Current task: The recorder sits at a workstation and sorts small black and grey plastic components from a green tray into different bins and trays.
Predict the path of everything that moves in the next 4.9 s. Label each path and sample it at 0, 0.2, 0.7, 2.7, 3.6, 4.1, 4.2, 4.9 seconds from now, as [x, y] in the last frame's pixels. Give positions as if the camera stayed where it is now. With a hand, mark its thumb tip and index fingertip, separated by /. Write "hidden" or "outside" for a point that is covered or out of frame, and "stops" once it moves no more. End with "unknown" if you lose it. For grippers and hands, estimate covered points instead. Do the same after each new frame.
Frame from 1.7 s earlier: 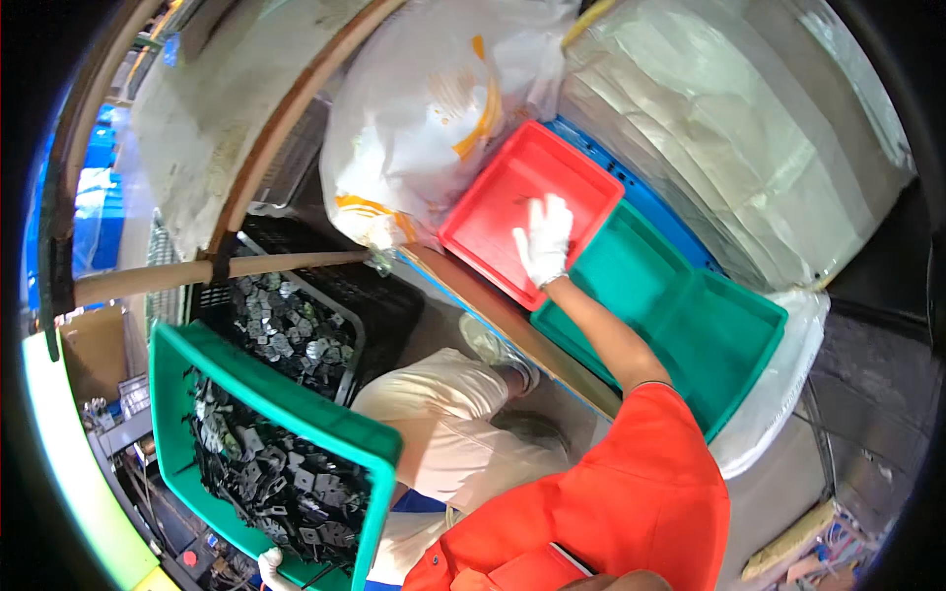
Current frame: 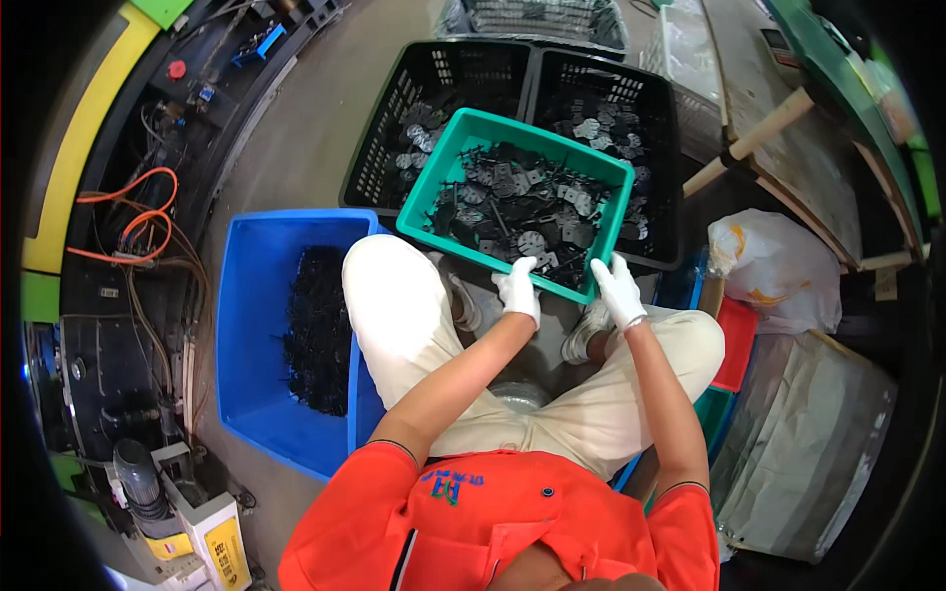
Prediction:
left hand: [528, 258]/[508, 259] [547, 258]/[525, 261] [554, 271]/[546, 286] [265, 311]/[267, 308] [448, 247]/[458, 237] [459, 181]/[469, 177] [457, 176]/[463, 171] [460, 222]/[464, 214]
right hand: [600, 265]/[615, 257] [606, 252]/[617, 245] [615, 185]/[613, 175] [284, 282]/[289, 257] [576, 163]/[578, 173] [580, 177]/[588, 179] [574, 171]/[580, 170] [552, 167]/[562, 170]

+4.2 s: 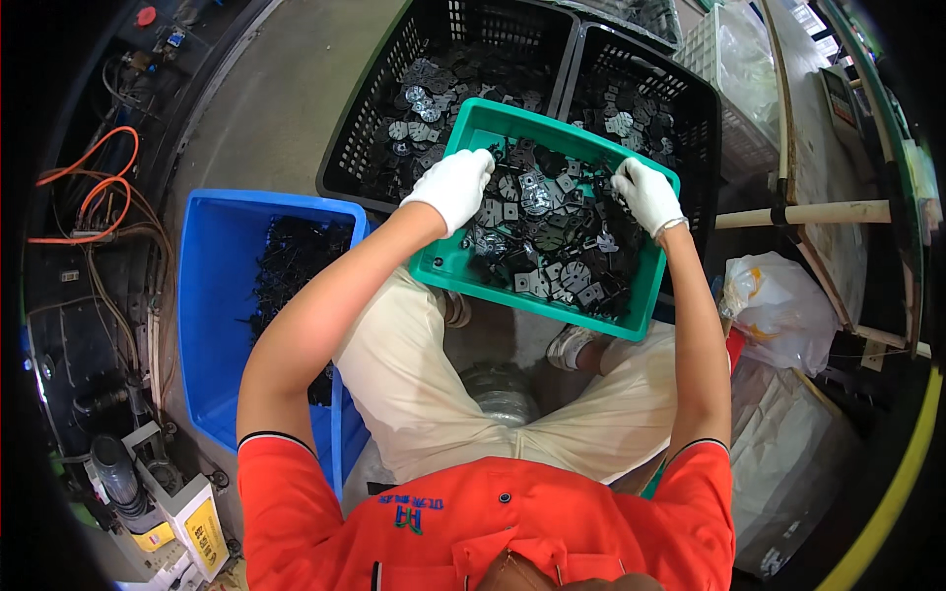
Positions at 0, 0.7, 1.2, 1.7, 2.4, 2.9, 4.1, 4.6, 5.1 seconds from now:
bunch of long black plastic sprues: hidden [622, 167] [529, 165] hidden hidden hidden hidden hidden hidden
bunch of black plastic sprues: hidden hidden hidden hidden [508, 215] [614, 198] hidden hidden hidden
left hand: [478, 171]/[485, 165] [472, 225]/[477, 213] [325, 174]/[334, 135] [290, 385]/[289, 370] [505, 171]/[515, 140] [514, 168]/[512, 158] [264, 246]/[266, 223] [476, 166]/[483, 164] [472, 154]/[473, 149]
right hand: [614, 182]/[620, 181] [597, 182]/[605, 183] [516, 154]/[516, 166] [292, 380]/[294, 351] [520, 217]/[521, 212] [610, 200]/[606, 187] [380, 345]/[368, 337] [611, 297]/[612, 279] [654, 245]/[656, 235]

